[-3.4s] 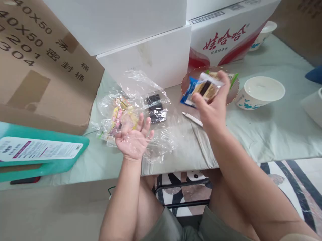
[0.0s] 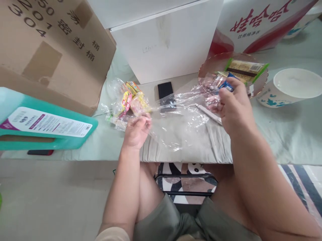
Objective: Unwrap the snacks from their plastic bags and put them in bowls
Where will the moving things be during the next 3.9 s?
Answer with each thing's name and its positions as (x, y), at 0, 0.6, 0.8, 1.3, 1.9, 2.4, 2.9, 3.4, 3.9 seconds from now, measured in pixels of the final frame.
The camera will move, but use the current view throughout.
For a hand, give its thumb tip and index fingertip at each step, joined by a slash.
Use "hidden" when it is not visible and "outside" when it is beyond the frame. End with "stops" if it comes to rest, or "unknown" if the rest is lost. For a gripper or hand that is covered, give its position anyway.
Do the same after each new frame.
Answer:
clear plastic bag: (181, 112) (182, 108) (181, 108) (173, 118) (177, 119) (178, 118) (170, 137) (185, 111) (177, 120)
left hand: (147, 120)/(148, 123) (132, 109)/(141, 112) (136, 106)/(142, 107) (146, 111)/(145, 106) (144, 108)/(146, 113) (151, 112)/(147, 111) (162, 125)/(161, 117) (158, 110)/(174, 112) (164, 118)/(165, 117)

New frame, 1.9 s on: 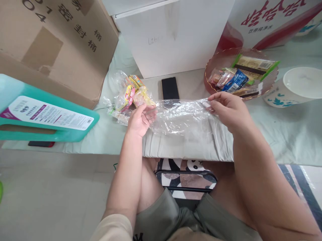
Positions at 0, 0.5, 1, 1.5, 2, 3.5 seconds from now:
clear plastic bag: (181, 115) (182, 114) (173, 132) (190, 106) (181, 116) (181, 118)
left hand: (147, 102)/(149, 108) (154, 107)/(150, 105) (166, 120)/(165, 112) (163, 104)/(178, 107) (168, 114)/(169, 113) (167, 111)/(167, 111)
right hand: (209, 104)/(209, 101) (212, 104)/(213, 97) (183, 133)/(180, 120) (191, 105)/(192, 108) (194, 109)/(192, 109) (195, 109)/(189, 112)

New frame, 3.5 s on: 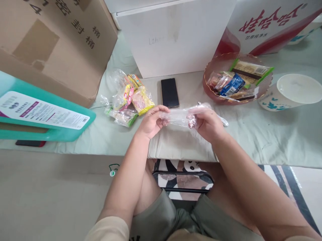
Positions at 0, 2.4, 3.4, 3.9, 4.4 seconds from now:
clear plastic bag: (180, 118) (190, 112) (192, 117) (194, 108) outside
left hand: (167, 111)/(167, 111) (183, 110)/(180, 112) (193, 117)/(186, 117) (201, 112)/(190, 110) outside

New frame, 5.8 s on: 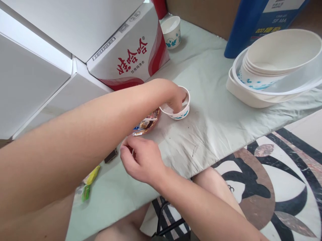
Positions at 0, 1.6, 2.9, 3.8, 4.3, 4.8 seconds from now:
clear plastic bag: (184, 104) hidden (172, 112) hidden hidden hidden
yellow wafer packets: (89, 172) (89, 172) (89, 172) (89, 172) (88, 169) (107, 180)
clear plastic bag: (88, 171) (88, 171) (88, 171) (88, 171) (86, 170) (105, 178)
right hand: (123, 150)/(125, 156) (122, 153)/(126, 161) (120, 155)/(129, 163) (87, 181)/(89, 166) (92, 178)/(87, 155) (116, 184)/(116, 162)

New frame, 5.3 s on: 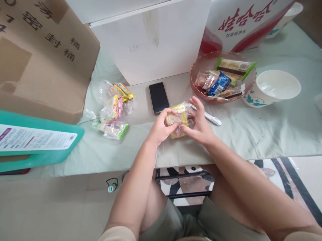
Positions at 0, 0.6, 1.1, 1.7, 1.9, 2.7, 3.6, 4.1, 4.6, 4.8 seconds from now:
yellow wafer packets: (178, 120) (175, 119) (171, 119) (177, 118) (174, 120) (173, 118) (172, 115) (167, 112) (168, 117) (176, 126)
clear plastic bag: (179, 118) (176, 118) (172, 118) (177, 118) (175, 119) (174, 117) (173, 114) (167, 111) (168, 117) (177, 125)
white utility knife: (209, 116) (209, 116) (209, 116) (209, 116) (209, 116) (194, 123) (190, 117) (182, 121) (201, 117) (213, 121)
left hand: (180, 125)/(176, 115) (177, 119)/(175, 113) (175, 114)/(165, 112) (186, 127)/(176, 115) unknown
right hand: (180, 126)/(186, 100) (181, 127)/(174, 124) (181, 128)/(181, 121) (181, 124)/(188, 126) (182, 124)/(186, 125) (192, 122)/(188, 121) (190, 121)/(188, 125) (181, 124)/(188, 125) (203, 118)/(202, 115) (190, 127)/(187, 115)

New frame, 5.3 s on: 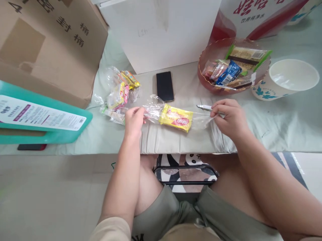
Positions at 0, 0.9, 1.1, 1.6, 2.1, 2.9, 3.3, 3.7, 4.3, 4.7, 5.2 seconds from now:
yellow wafer packets: (177, 118) (178, 116) (178, 116) (174, 112) (178, 113) (283, 76) (215, 64) stops
clear plastic bag: (174, 116) (177, 129) (176, 128) (179, 129) (173, 122) (174, 113) (169, 121) (160, 120) (189, 124) (189, 116) (187, 115)
left hand: (145, 110)/(146, 112) (153, 120)/(152, 125) (163, 122)/(159, 129) (165, 125)/(161, 133) (162, 118)/(166, 113) (150, 108)/(151, 110) (150, 107)/(153, 104) (147, 104)/(151, 106) (167, 111)/(164, 109) (163, 112)/(161, 104) (164, 103)/(161, 104)
right hand: (215, 114)/(210, 118) (183, 131)/(180, 124) (180, 126)/(178, 119) (175, 125)/(170, 113) (179, 124)/(177, 107) (276, 91)/(267, 89) (261, 39)/(270, 27) (188, 128)/(190, 106) (222, 90)/(225, 88) (218, 95)/(217, 98) (214, 96)/(211, 97)

